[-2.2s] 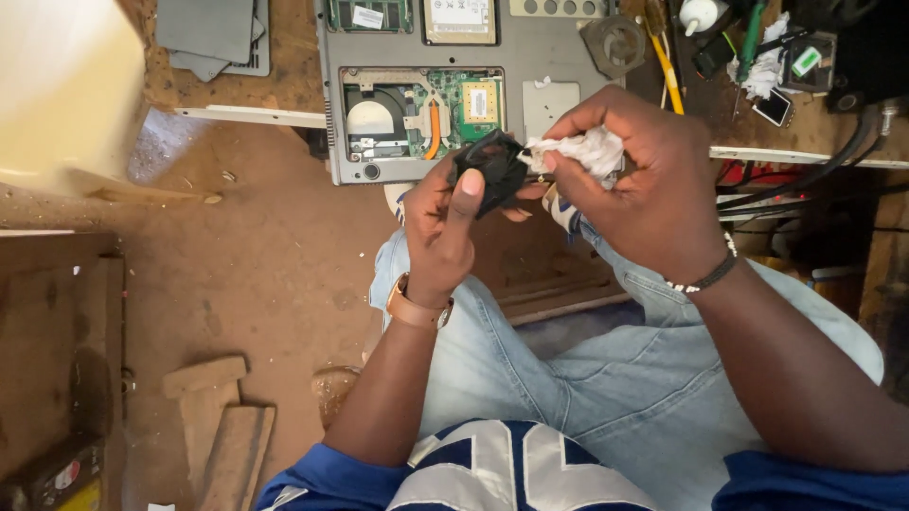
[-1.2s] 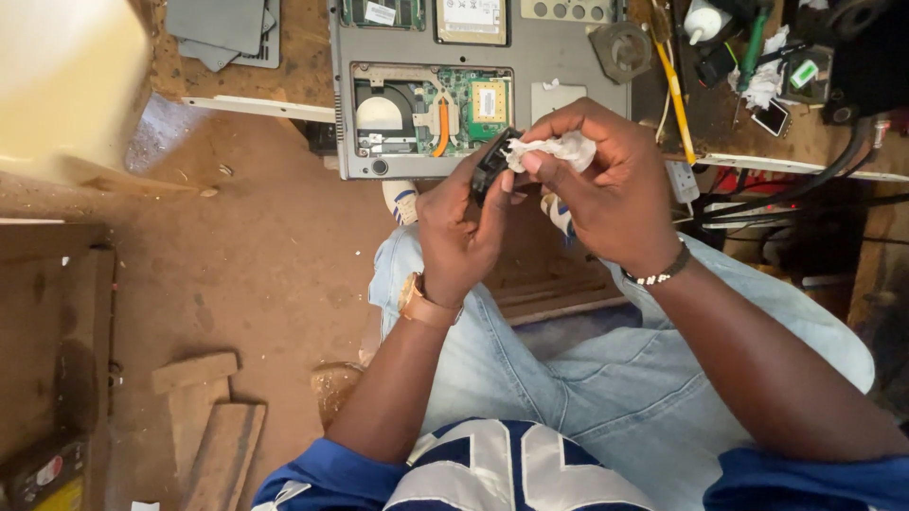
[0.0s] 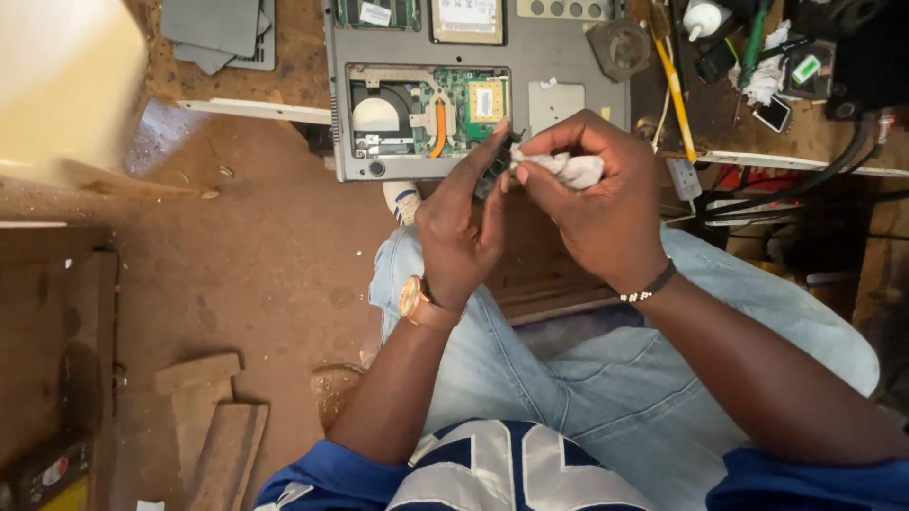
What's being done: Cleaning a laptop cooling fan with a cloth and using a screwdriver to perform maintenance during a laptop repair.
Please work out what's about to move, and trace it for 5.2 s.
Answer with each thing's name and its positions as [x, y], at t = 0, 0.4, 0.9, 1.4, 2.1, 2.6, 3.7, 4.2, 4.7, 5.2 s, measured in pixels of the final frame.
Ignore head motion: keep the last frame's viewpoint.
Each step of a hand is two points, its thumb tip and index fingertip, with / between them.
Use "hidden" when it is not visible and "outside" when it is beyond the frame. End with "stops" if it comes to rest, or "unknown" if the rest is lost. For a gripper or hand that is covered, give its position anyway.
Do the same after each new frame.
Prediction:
black laptop cooling fan: [494, 168] [491, 171] [489, 171] [491, 173] [498, 178] [488, 177] [476, 157] [486, 158] [490, 164] [497, 168]
crumpled white tissue cloth: [564, 169] [545, 185] [548, 167] [554, 177] [552, 188] [547, 181] [605, 131] [564, 162] stops
left hand: [495, 177]/[499, 133] [494, 178]/[495, 134] [491, 177]/[495, 134] [489, 183]/[495, 137] [498, 190]/[502, 154] [493, 190]/[493, 156] [481, 171]/[496, 139] [494, 170]/[503, 139] [500, 177]/[498, 142] [505, 180]/[508, 133]
right hand: [521, 164]/[529, 154] [507, 165]/[516, 149] [515, 157]/[528, 154] [521, 154]/[523, 156] [535, 163]/[530, 164] [527, 163]/[523, 165] [588, 114]/[590, 102] [536, 154]/[538, 162] [528, 145]/[537, 149] [525, 148]/[543, 124]

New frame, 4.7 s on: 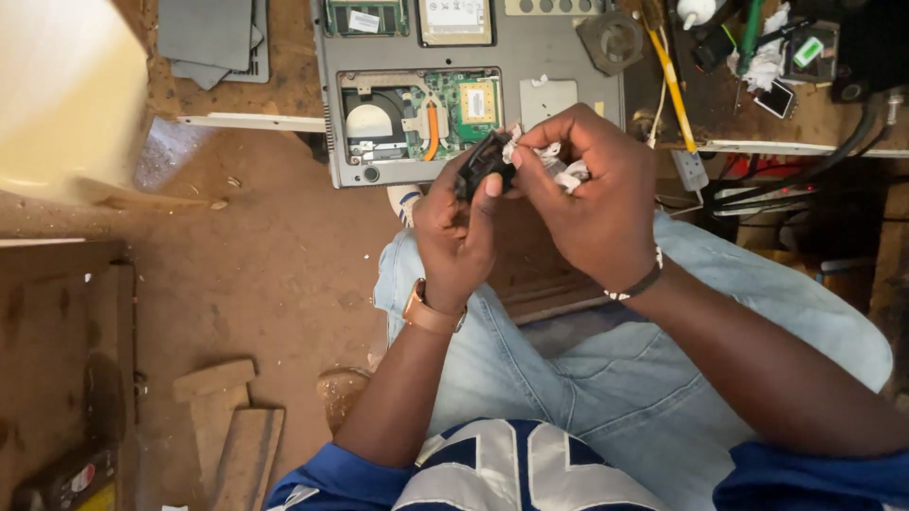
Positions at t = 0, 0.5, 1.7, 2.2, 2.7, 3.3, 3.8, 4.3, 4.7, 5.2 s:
crumpled white tissue cloth: [552, 163] [555, 159] [520, 161] [525, 163] [529, 167] [529, 169] [535, 155] [528, 172] [596, 122] [574, 140]
left hand: [493, 179]/[491, 144] [497, 182]/[499, 135] [480, 175]/[489, 178] [480, 174]/[489, 181] [479, 175]/[487, 186] [484, 172]/[491, 197] [490, 164]/[489, 193] [484, 171]/[489, 193] [486, 176]/[498, 153] [475, 171]/[495, 146]
right hand: [520, 146]/[529, 150] [517, 149]/[534, 124] [504, 149]/[504, 141] [507, 160]/[508, 150] [507, 155]/[514, 150] [508, 165]/[516, 156] [514, 146]/[519, 138] [510, 157]/[509, 153] [568, 110]/[576, 107] [543, 127]/[550, 124]

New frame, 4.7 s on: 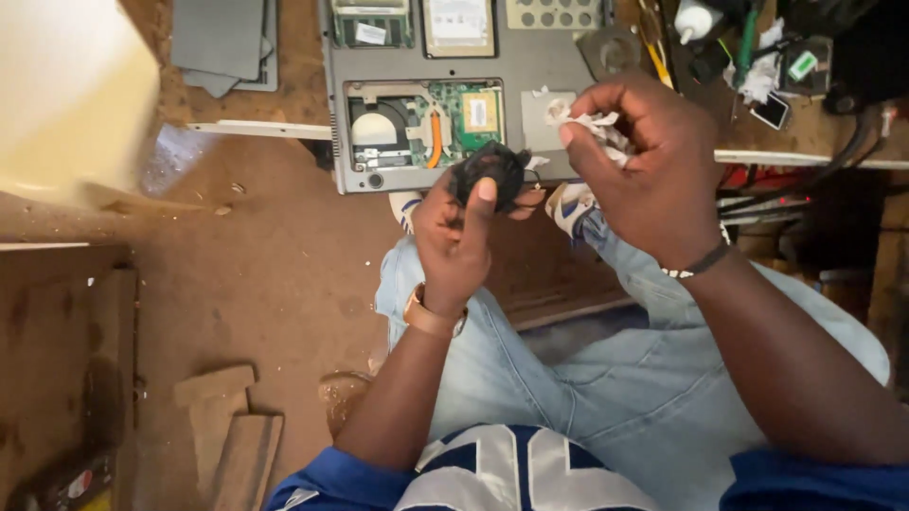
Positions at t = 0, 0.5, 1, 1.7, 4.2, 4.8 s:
black laptop cooling fan: [489, 176] [478, 175] [475, 175] [481, 170] [414, 170] [472, 168]
crumpled white tissue cloth: [596, 132] [573, 149] [560, 173] [548, 178] [771, 65] [771, 65]
green-handled screwdriver: [747, 48] [747, 48] [747, 48] [747, 48] hidden [564, 253]
left hand: [489, 183]/[501, 161] [479, 178]/[499, 154] [461, 182]/[486, 156] [488, 187]/[495, 144] [417, 177]/[406, 138] [480, 181]/[486, 143]
right hand: [569, 121]/[577, 118] [545, 136]/[552, 133] [529, 167]/[538, 165] [523, 171]/[526, 170] outside/[736, 19] [545, 245]/[525, 221]

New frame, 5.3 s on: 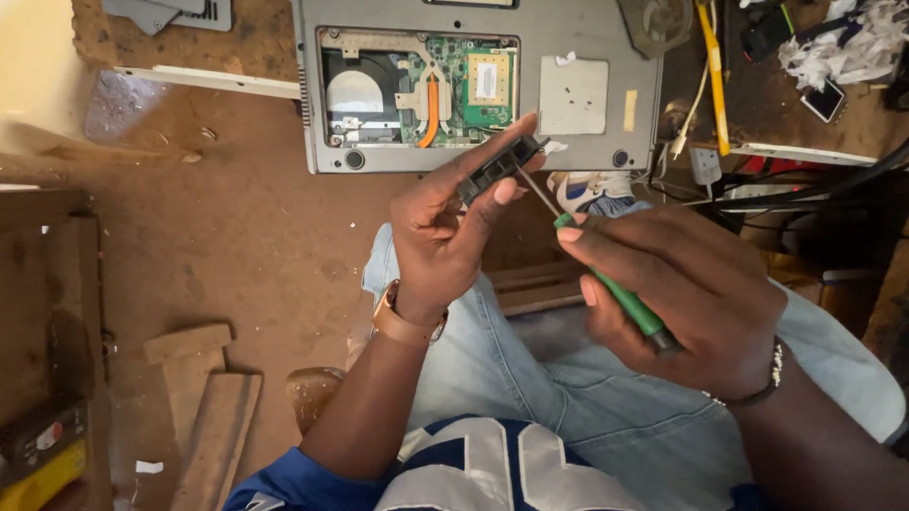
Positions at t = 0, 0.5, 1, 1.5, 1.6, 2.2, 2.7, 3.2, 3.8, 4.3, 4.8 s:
black laptop cooling fan: [500, 169] [512, 172] [510, 177] [521, 188] [509, 177] [513, 181] [515, 183] [524, 196] [523, 190] [524, 187] [506, 168]
green-handled screwdriver: [609, 278] [612, 274] [604, 283] [623, 308] [626, 328] [616, 300] [622, 296] [614, 306] [623, 332] [637, 333] [717, 100]
left hand: [514, 186]/[520, 128] [517, 191]/[530, 137] [519, 194]/[524, 147] [530, 203]/[542, 153] [516, 193]/[525, 145] [523, 195]/[526, 144] [528, 191]/[531, 145] [515, 201]/[540, 155] [526, 200]/[539, 153] [532, 204]/[539, 151] [515, 178]/[519, 149]
right hand: [590, 270]/[569, 239] [593, 275]/[585, 234] [583, 281]/[569, 244] [600, 300]/[582, 262] [609, 324]/[585, 277] [592, 293]/[580, 256] [599, 282]/[584, 252] [592, 293]/[581, 260] [600, 324]/[574, 285] [590, 347]/[573, 304] [679, 87]/[670, 71]

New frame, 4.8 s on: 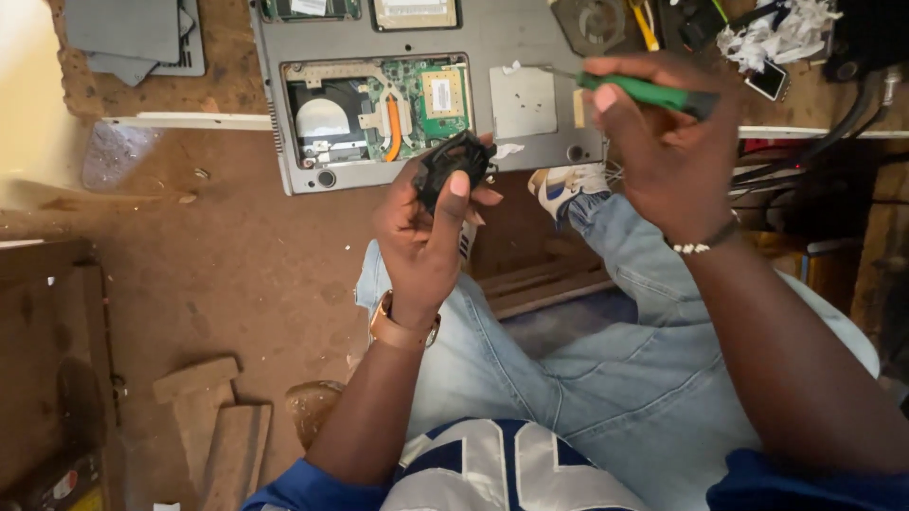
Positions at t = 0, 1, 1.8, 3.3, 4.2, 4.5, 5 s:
green-handled screwdriver: [635, 89] [613, 85] [615, 81] [537, 62] [515, 140] [606, 103] [544, 173]
tiny white tissue scrap: [511, 67] [511, 67] [511, 67] hidden [445, 152] [443, 152] [436, 155]
left hand: [460, 178]/[466, 152] [459, 178]/[469, 155] [454, 176]/[466, 152] [454, 174]/[456, 143] [438, 179]/[463, 158] [441, 181]/[459, 151] [447, 176]/[465, 150]
right hand: [597, 82]/[590, 68] [579, 84]/[571, 62] [583, 75]/[571, 67] [514, 76]/[532, 57] [451, 163]/[485, 146] [579, 66]/[544, 83] [508, 179]/[496, 151]

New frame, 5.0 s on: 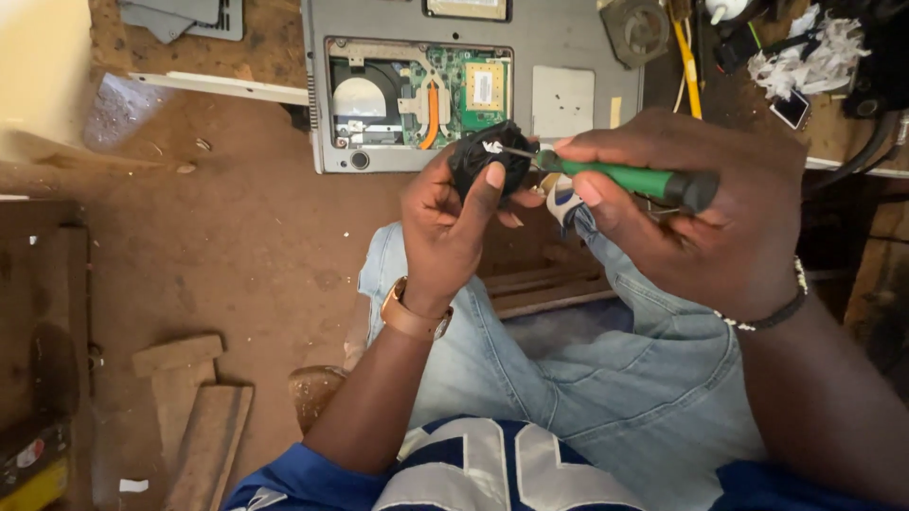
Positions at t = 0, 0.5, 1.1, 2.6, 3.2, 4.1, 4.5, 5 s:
black laptop cooling fan: [490, 160] [483, 159] [486, 159] [488, 161] [490, 161] [470, 161] [469, 161] [459, 155]
green-handled screwdriver: [611, 175] [603, 195] [594, 193] [594, 204] [599, 209] [601, 220] [590, 212] [590, 221]
tiny white tissue scrap: [491, 146] [482, 148] [488, 148] [486, 146] [481, 148] [479, 151] [479, 149] [469, 142]
left hand: [500, 169]/[514, 145] [492, 169]/[501, 147] [496, 168]/[511, 140] [495, 170]/[507, 154] [495, 168]/[508, 148] [477, 168]/[490, 148] [476, 168]/[489, 145] [463, 161]/[482, 141]
right hand: [572, 178]/[563, 148] [570, 193]/[556, 168] [564, 191]/[552, 166] [562, 195]/[546, 180] [565, 197]/[547, 183] [564, 205]/[555, 189] [561, 200]/[543, 186] [559, 209]/[545, 192]

